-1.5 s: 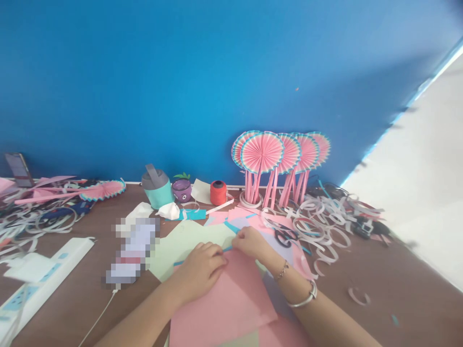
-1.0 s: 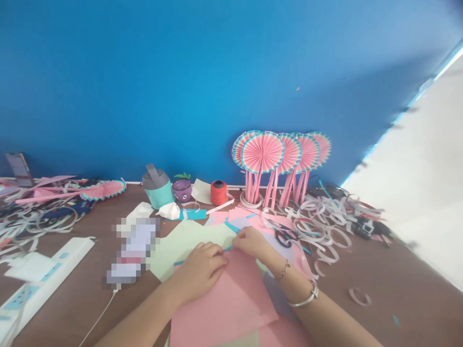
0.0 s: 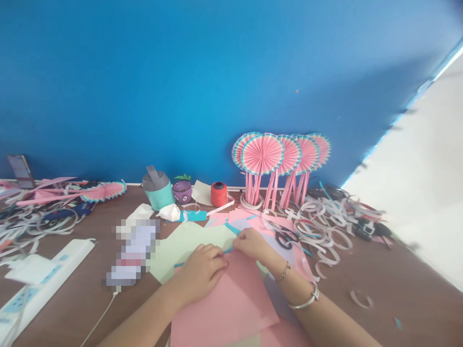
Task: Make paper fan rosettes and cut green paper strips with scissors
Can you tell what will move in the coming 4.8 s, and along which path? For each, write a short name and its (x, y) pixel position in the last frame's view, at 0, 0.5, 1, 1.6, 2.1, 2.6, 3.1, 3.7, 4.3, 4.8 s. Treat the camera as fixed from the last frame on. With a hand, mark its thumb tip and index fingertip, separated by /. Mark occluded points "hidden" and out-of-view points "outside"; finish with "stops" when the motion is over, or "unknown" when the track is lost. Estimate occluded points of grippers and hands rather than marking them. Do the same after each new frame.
left hand: (222, 267)/(229, 270) (222, 267)/(230, 270) (222, 267)/(229, 268) (223, 264)/(229, 263) (225, 265)/(230, 262) (226, 265)/(229, 261) (226, 265)/(231, 259) (226, 266)/(231, 259) (223, 260)/(229, 256) (210, 252)/(216, 245)
right hand: (239, 246)/(244, 248) (239, 246)/(245, 248) (238, 246)/(245, 247) (238, 247)/(245, 248) (239, 247)/(244, 251) (242, 248)/(244, 252) (249, 247)/(249, 249) (249, 246)/(250, 248) (249, 241)/(250, 246) (244, 236)/(244, 240)

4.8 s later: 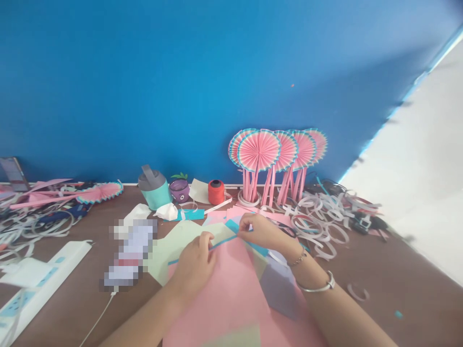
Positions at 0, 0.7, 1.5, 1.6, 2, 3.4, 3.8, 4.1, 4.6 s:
thin blue paper strip: (205, 250) (198, 249) stops
left hand: (208, 250)/(214, 242) (210, 242)/(212, 248) (211, 243)/(212, 250) (211, 243)/(212, 250) (211, 243)/(212, 250) (227, 265)/(236, 257) (227, 265)/(236, 257) (213, 246)/(220, 239) (212, 243)/(214, 250)
right hand: (241, 233)/(242, 237) (237, 233)/(232, 236) (238, 234)/(235, 239) (238, 235)/(235, 240) (238, 234)/(236, 240) (241, 240)/(244, 245) (242, 239)/(244, 245) (240, 236)/(241, 242) (242, 240)/(230, 238)

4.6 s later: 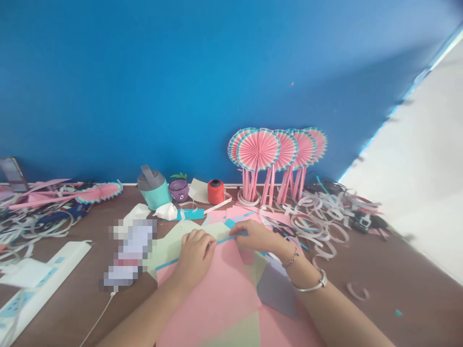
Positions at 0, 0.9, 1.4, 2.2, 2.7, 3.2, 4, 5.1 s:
pink paper sheet: (208, 293) (207, 293) (203, 287) (208, 286) (222, 257) (221, 257) (224, 256) (227, 261)
thin blue paper strip: (196, 252) (195, 251) (190, 248) (196, 249) (221, 226) (224, 227) (234, 227) (254, 231)
black-handled scissors: (281, 230) (281, 230) (281, 230) (281, 230) (281, 230) (281, 233) (276, 219) (274, 218)
small pale green paper sheet: (199, 191) (199, 191) (199, 191) (199, 191) (199, 191) (199, 191) (199, 191) (206, 180)
left hand: (212, 243)/(214, 250) (211, 241)/(213, 249) (206, 238)/(209, 246) (211, 239)/(214, 246) (220, 256)/(230, 246) (232, 279)/(242, 260) (204, 226)/(208, 219) (205, 182)/(206, 178)
right hand: (242, 240)/(230, 237) (238, 235)/(233, 239) (249, 214)/(245, 218) (239, 220)/(237, 217) (255, 234)/(244, 223) (285, 228)/(278, 226) (275, 223)/(268, 217) (266, 219)/(265, 222)

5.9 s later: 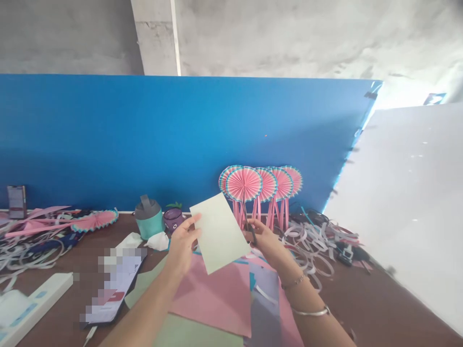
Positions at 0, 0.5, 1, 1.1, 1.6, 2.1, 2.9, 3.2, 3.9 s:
black-handled scissors: (252, 232) (241, 240) (253, 245) (253, 248) (251, 252) (251, 252) (258, 249) stops
small pale green paper sheet: (219, 232) (215, 236) (216, 267) (218, 278) (218, 264) (218, 276) (224, 258) (224, 261) (206, 252)
left hand: (204, 227)/(200, 214) (199, 235)/(188, 218) (207, 260)/(211, 245) (210, 269)/(215, 250) (199, 256)/(193, 232) (199, 258)/(196, 233) (204, 260)/(205, 259) (205, 262)/(209, 254) (200, 255)/(201, 247)
right hand: (241, 233)/(243, 226) (231, 242)/(238, 234) (250, 242)/(248, 244) (245, 251)/(248, 247) (241, 256)/(245, 248) (244, 258)/(245, 250) (250, 251)/(253, 241) (250, 252)/(253, 242) (250, 243)/(250, 240)

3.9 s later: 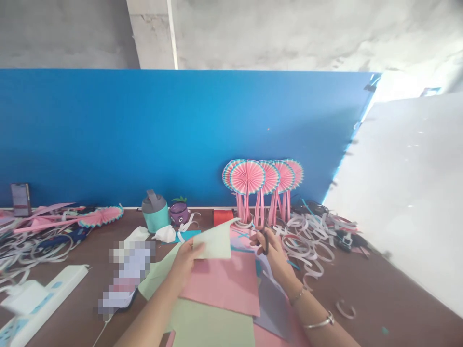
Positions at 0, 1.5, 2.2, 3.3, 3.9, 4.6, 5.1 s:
black-handled scissors: (263, 237) (240, 257) stops
small pale green paper sheet: (214, 241) (208, 233) (210, 236) (210, 236) (210, 239) stops
left hand: (209, 245)/(208, 238) (210, 244)/(203, 230) (211, 244)/(204, 230) (210, 244)/(203, 229) (194, 233)/(200, 231) (205, 242)/(201, 226) (206, 243)/(203, 228)
right hand: (256, 233)/(255, 231) (233, 262)/(233, 265) (234, 263)/(233, 262) (235, 262)/(234, 262) (238, 267)/(236, 264) (234, 265)/(235, 264) (234, 265)/(239, 268)

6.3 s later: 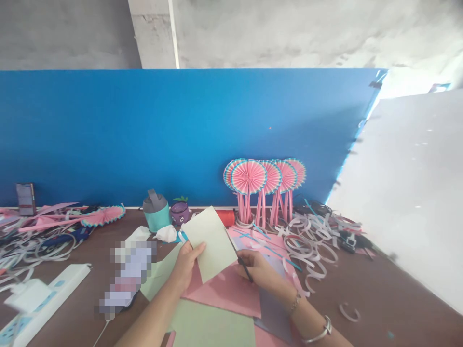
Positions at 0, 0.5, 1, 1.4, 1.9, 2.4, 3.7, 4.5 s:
small pale green paper sheet: (210, 243) (215, 247) (217, 251) (218, 251) (218, 251) (218, 252) (221, 260) (222, 263)
left hand: (207, 242)/(205, 230) (211, 245)/(211, 240) (215, 249)/(213, 244) (216, 249)/(214, 244) (215, 250)/(215, 244) (215, 250)/(215, 245) (216, 246)/(218, 246) (218, 247)/(221, 246)
right hand: (237, 270)/(233, 267) (240, 273)/(235, 267) (242, 271)/(235, 268) (242, 269)/(240, 269) (243, 270)/(243, 269) (242, 269)/(245, 269) (239, 268)/(233, 266) (240, 267)/(241, 266)

